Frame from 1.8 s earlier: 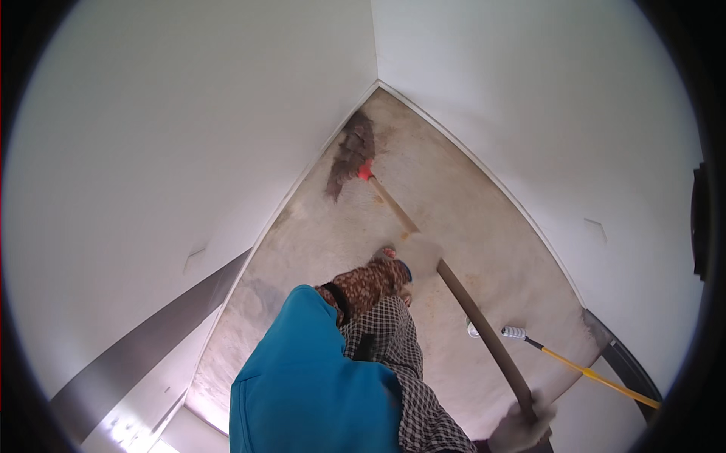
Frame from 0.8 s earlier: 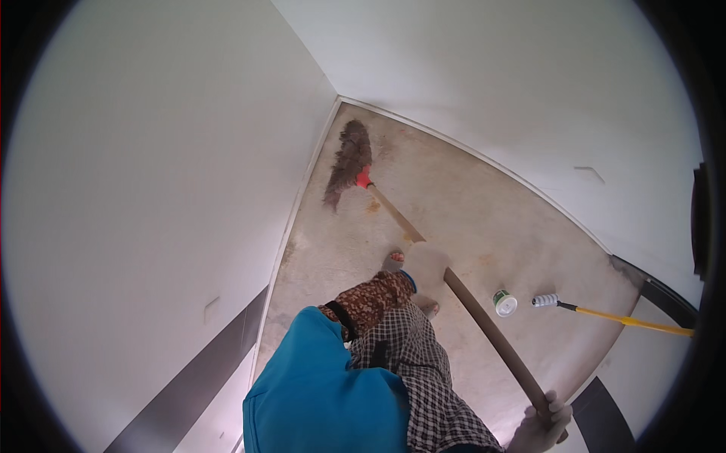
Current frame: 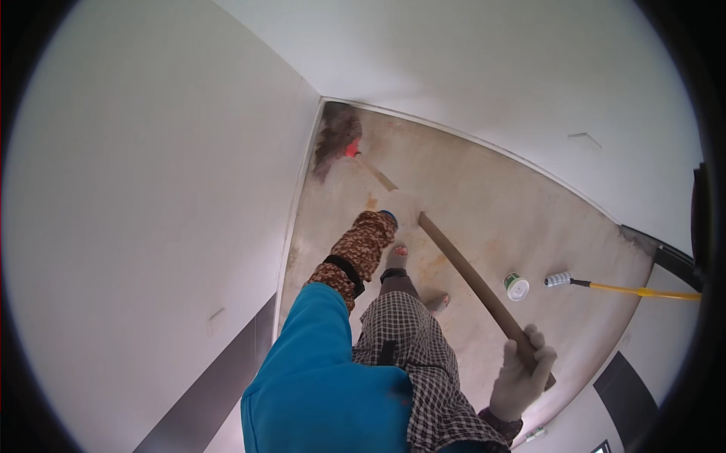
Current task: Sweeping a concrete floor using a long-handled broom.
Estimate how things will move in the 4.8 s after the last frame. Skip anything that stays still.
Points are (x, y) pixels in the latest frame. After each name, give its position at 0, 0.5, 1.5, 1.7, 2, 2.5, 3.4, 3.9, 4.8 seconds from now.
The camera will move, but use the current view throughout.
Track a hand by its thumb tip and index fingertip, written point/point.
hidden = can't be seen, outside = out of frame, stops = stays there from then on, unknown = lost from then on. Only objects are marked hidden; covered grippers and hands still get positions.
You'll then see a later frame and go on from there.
broom with wooden handle and red collar: (385, 180) (412, 233) (446, 308) (460, 299) (502, 318) (465, 320) (404, 335) (468, 339) (486, 323)
left hand: (415, 221)/(418, 215) (437, 259)/(440, 252) (463, 342)/(464, 335) (470, 321)/(470, 314) (502, 347)/(507, 343) (459, 322)/(459, 313) (415, 331)/(414, 326) (476, 352)/(477, 350) (506, 338)/(507, 333)
right hand: (515, 352)/(534, 351) (535, 419)/(538, 413) outside/(520, 452) (531, 442)/(522, 441) outside (533, 436)/(526, 437) (476, 407)/(470, 408) outside outside

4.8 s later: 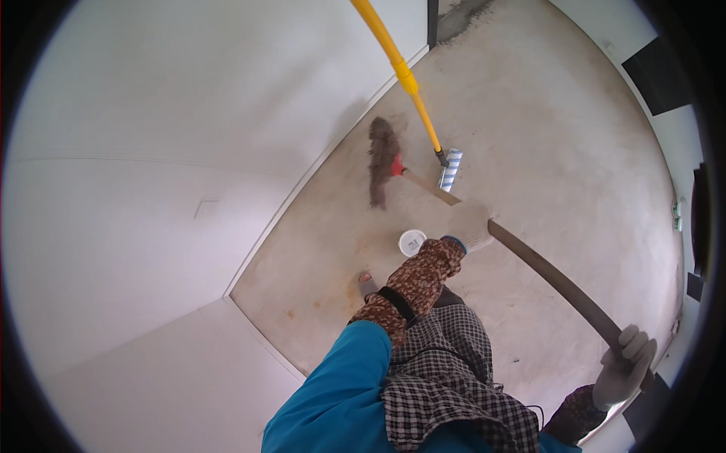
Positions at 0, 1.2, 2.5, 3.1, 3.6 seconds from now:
broom with wooden handle and red collar: (439, 193) (409, 235) (403, 305) (501, 236) (603, 273)
left hand: (488, 227)/(486, 221) (450, 245)/(450, 241) (376, 300)/(370, 298) (508, 247)/(501, 245) (624, 314)/(617, 312)
right hand: (647, 353)/(630, 361) (526, 400)/(525, 394) (499, 306)/(492, 311) (611, 361)/(599, 368) (609, 406)/(615, 377)

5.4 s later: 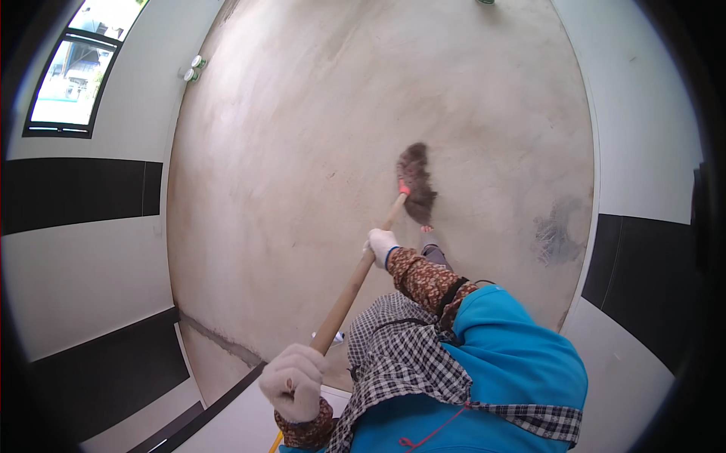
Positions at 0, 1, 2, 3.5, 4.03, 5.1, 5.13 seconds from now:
broom with wooden handle and red collar: (389, 221) (320, 216) (316, 205) (333, 126) (235, 163) (155, 107) (156, 94)
left hand: (307, 368)/(307, 388) (337, 374)/(310, 382) (313, 394)/(278, 396) (208, 301)/(192, 306) (119, 404)/(110, 396) unknown
right hand: (366, 236)/(363, 242) (322, 240)/(324, 243) (318, 231)/(319, 234) (372, 159)/(373, 166) (271, 201)/(278, 209) (221, 156)/(232, 164) (229, 140)/(239, 148)

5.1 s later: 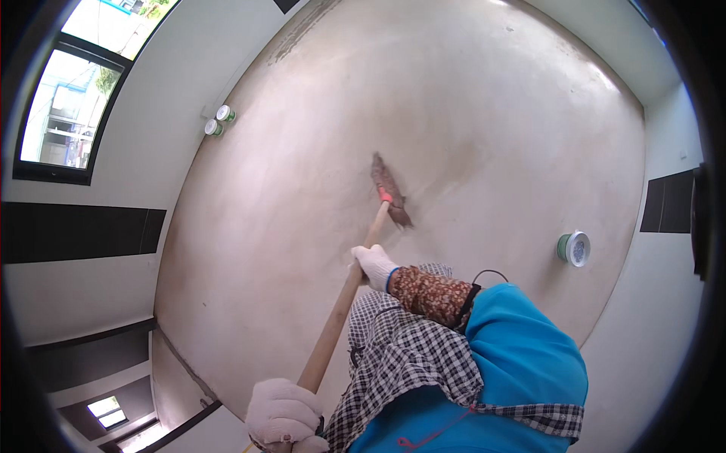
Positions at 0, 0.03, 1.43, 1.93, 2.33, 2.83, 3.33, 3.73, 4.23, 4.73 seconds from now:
broom with wooden handle and red collar: (374, 233) (381, 225) (47, 167) (58, 314) (51, 332) (53, 290) (31, 291) (31, 288) hidden hidden
right hand: (356, 247)/(358, 252) (370, 240)/(371, 245) (103, 171)/(105, 176) (90, 318)/(93, 321) (85, 326)/(87, 328) (82, 296)/(84, 299) (72, 283)/(74, 285) (63, 300)/(65, 302) unknown

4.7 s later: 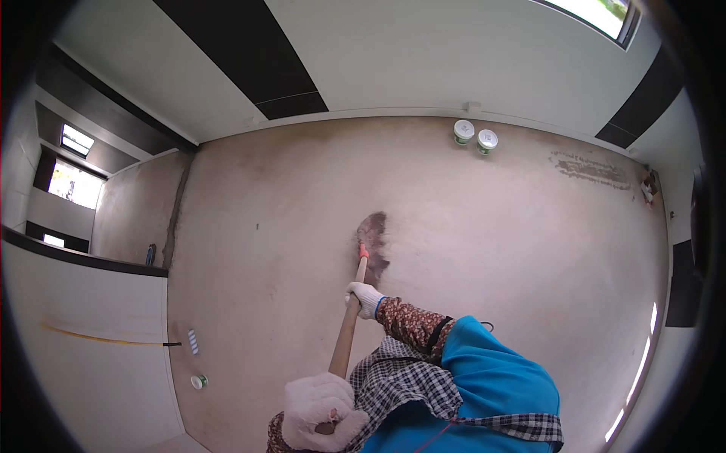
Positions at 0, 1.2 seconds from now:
broom with wooden handle and red collar: (360, 275) (350, 146)
left hand: (346, 406)/(331, 414) (251, 217)/(234, 239)
right hand: (348, 284)/(349, 288) (328, 193)/(328, 200)

